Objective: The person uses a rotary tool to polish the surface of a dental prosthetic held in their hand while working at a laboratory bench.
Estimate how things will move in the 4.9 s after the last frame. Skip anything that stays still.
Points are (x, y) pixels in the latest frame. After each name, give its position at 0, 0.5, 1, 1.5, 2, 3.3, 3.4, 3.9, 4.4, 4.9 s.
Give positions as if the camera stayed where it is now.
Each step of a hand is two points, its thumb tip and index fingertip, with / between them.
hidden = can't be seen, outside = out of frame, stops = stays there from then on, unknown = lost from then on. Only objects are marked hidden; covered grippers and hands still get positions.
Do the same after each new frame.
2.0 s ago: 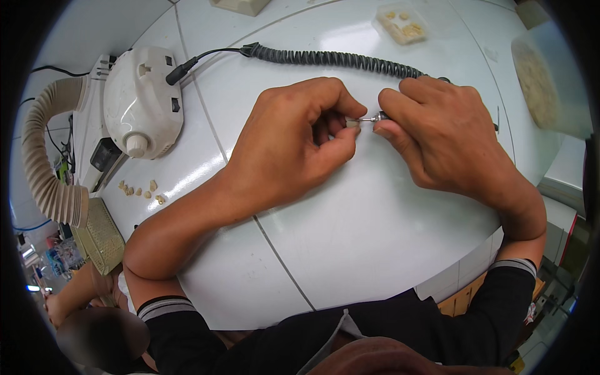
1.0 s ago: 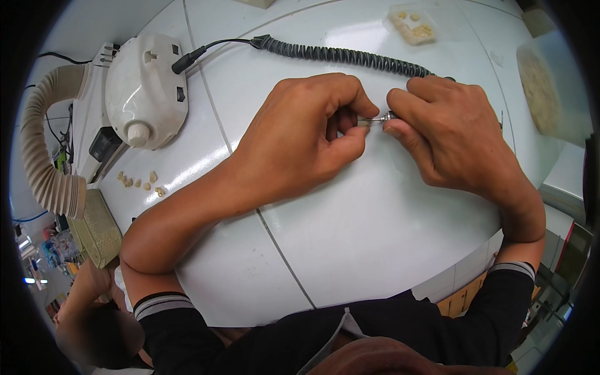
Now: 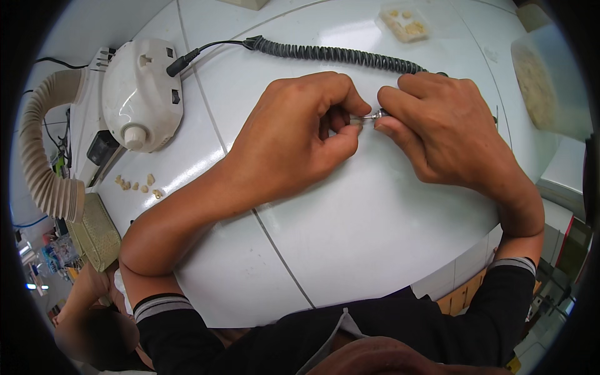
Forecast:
left hand: (350, 130)/(356, 117) (350, 131)/(356, 117) (351, 130)/(356, 118) (350, 132)/(355, 117) (350, 131)/(354, 118) (350, 127)/(347, 115) stops

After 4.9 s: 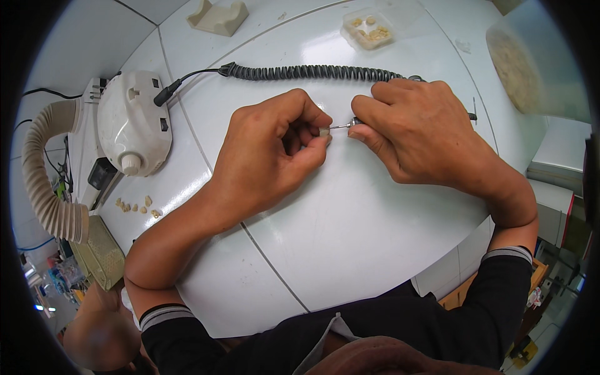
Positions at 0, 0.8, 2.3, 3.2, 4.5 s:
rotary handpiece with coiled cord: (355, 122) (352, 123) (354, 122) (356, 122) (364, 94)
left hand: (320, 140)/(318, 128) (321, 139)/(315, 129) (321, 140)/(319, 128) (320, 141)/(316, 130) (294, 118)/(317, 102)
right hand: (353, 130)/(378, 121) (352, 132)/(375, 121) (357, 131)/(372, 119) (359, 130)/(373, 119) (361, 99)/(380, 102)

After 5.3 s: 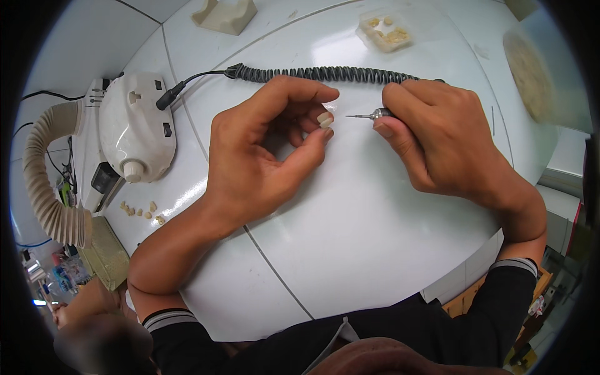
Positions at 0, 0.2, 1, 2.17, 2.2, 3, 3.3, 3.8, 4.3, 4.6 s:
small ivory dental prosthetic: (325, 119) (326, 123) (325, 117) (339, 143) stops
rotary handpiece with coiled cord: (382, 113) (383, 120) (381, 120) (377, 138) (377, 138) (373, 138) (374, 137) stops
left hand: (319, 133)/(317, 111) (319, 136)/(324, 115) (323, 133)/(322, 106) (329, 156)/(328, 142) (330, 155)/(328, 141) (335, 153)/(327, 142) (336, 155)/(328, 143) stops
right hand: (384, 119)/(406, 120) (382, 126)/(405, 124) (374, 129)/(398, 125) (370, 145)/(399, 139) (370, 145)/(399, 139) (369, 146)/(397, 139) (370, 146)/(397, 138) (371, 147)/(396, 139) (374, 144)/(400, 138) (372, 148)/(397, 140)

